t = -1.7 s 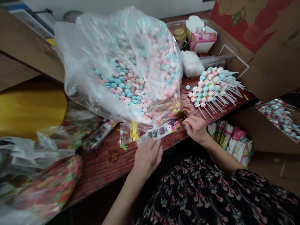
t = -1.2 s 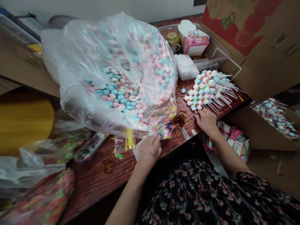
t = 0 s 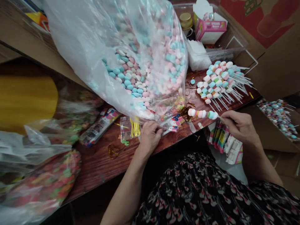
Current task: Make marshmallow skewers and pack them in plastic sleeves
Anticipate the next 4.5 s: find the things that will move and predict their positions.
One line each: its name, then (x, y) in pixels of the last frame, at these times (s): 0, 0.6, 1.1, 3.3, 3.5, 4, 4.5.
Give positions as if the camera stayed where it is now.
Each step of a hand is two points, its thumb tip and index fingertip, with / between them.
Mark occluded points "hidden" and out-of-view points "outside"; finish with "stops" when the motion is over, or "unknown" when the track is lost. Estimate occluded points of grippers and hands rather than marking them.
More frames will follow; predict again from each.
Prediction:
pastel marshmallow skewer with pink tip: (204, 114) (193, 127) (189, 129) hidden (183, 128) (180, 128) (178, 127)
right hand: (222, 120)/(221, 121) (210, 129)/(210, 132) (206, 129)/(204, 131) unknown

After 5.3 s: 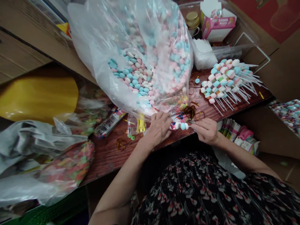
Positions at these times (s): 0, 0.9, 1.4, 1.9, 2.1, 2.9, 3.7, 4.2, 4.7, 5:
pastel marshmallow skewer with pink tip: (179, 126) (177, 131) (173, 135) (169, 138) (167, 140) (167, 150) (175, 138) (179, 131) (178, 125) (174, 130)
clear printed plastic sleeve: (172, 126) (174, 132) (171, 136) (168, 140) (166, 142) (167, 151) (174, 139) (178, 132) (175, 135) (172, 137)
gold twist tie: hidden hidden hidden hidden hidden hidden hidden (197, 119) (177, 123) (176, 124)
left hand: (170, 130)/(173, 123) (180, 141)/(178, 136) (186, 141)/(188, 131) (185, 137)/(183, 138) (176, 139)/(176, 129) (172, 137)/(174, 144) (180, 143)/(181, 142) (177, 137)/(178, 137) (179, 126)/(181, 127) (173, 127)/(174, 132)
right hand: (196, 129)/(190, 129) (193, 127)/(192, 129) (181, 135)/(181, 133) (179, 131)/(178, 134) (177, 125)/(176, 130) (171, 133)/(175, 136) (184, 138)/(185, 138) (201, 122)/(200, 122) (180, 126)/(175, 125) (174, 131)/(163, 131)

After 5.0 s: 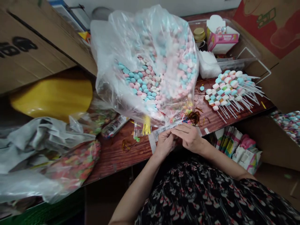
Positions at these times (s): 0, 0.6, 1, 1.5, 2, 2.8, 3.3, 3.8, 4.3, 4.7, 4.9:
pastel marshmallow skewer with pink tip: (180, 133) (174, 140) (174, 139) (176, 148) (171, 164) (176, 137) (159, 144) hidden hidden hidden hidden
clear printed plastic sleeve: (177, 140) (173, 143) (173, 141) (175, 149) (170, 164) (176, 137) (159, 144) hidden hidden hidden hidden
gold twist tie: (182, 127) (179, 129) (178, 132) (184, 141) (184, 163) hidden hidden hidden hidden hidden hidden
pastel marshmallow skewer with blue ends: hidden hidden hidden hidden hidden hidden hidden hidden hidden (236, 81) (230, 82)
left hand: (179, 130)/(179, 135) (177, 132)/(178, 136) (176, 131)/(175, 138) (183, 140)/(179, 147) (182, 163)/(181, 163) (179, 155)/(185, 150) (164, 150)/(162, 136) unknown
right hand: (180, 134)/(170, 133) (181, 129)/(175, 122) (182, 136)/(180, 134) (183, 142)/(185, 145) (186, 159)/(180, 160) (180, 136)/(181, 136) (159, 145)/(160, 145) (208, 114)/(204, 115) (242, 93)/(242, 91) (242, 87)/(239, 89) (241, 93)/(238, 95)

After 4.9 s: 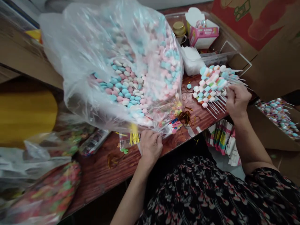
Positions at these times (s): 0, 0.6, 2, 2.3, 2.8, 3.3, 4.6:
pastel marshmallow skewer with blue ends: (215, 79) (197, 114) (190, 122) (192, 116) (185, 123) (190, 111) (163, 119)
right hand: (227, 90)/(223, 91) (212, 121)/(209, 121) (205, 126)/(203, 127) (206, 125)/(203, 125) (200, 129)/(198, 130) (194, 127)/(195, 129) (175, 127)/(177, 120)

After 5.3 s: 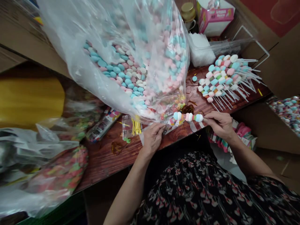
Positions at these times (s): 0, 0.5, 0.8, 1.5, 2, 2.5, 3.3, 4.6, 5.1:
pastel marshmallow skewer with blue ends: (189, 117) (191, 127) (196, 125) (189, 122) (166, 122) (193, 120) (185, 129) (177, 132) (177, 133)
clear printed plastic sleeve: (168, 126) (168, 126) (169, 127) (168, 126) (168, 128) (170, 126) (172, 129) (170, 132) (173, 132)
left hand: (165, 127)/(167, 127) (166, 130)/(169, 129) (167, 129)/(169, 129) (166, 127)/(169, 128) (168, 128)/(167, 132) (167, 128)/(169, 129) (169, 132)/(171, 130) (171, 134)/(172, 133) (176, 135)/(176, 134)
right hand: (205, 121)/(203, 121) (209, 127)/(205, 127) (214, 125)/(210, 125) (199, 127)/(195, 125) (181, 128)/(181, 129) (208, 123)/(208, 124) (202, 126)/(200, 128) (198, 133)/(192, 134) (193, 131)/(195, 134)

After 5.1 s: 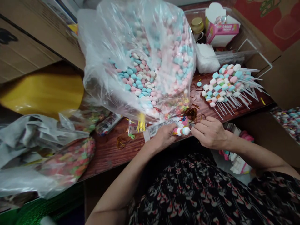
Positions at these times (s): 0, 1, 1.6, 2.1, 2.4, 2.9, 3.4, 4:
pastel marshmallow skewer with blue ends: (180, 131) (179, 134) (182, 129) (182, 134) (180, 132) (174, 134) (174, 136) (175, 139)
clear printed plastic sleeve: (175, 132) (174, 135) (174, 134) (174, 137) (173, 134) (171, 134) (172, 137) (173, 139)
left hand: (178, 135)/(178, 134) (180, 150)/(179, 140) (171, 140)/(175, 136) (181, 142)/(179, 139) (174, 136)/(173, 136) (175, 137)/(172, 135) (178, 138)/(173, 137) (182, 145)/(181, 140)
right hand: (194, 131)/(196, 135) (194, 127)/(193, 128) (198, 122)/(199, 124) (198, 129)/(200, 130) (197, 129)/(198, 132) (191, 130)/(189, 132) (192, 131)/(193, 133) (189, 135)/(191, 136)

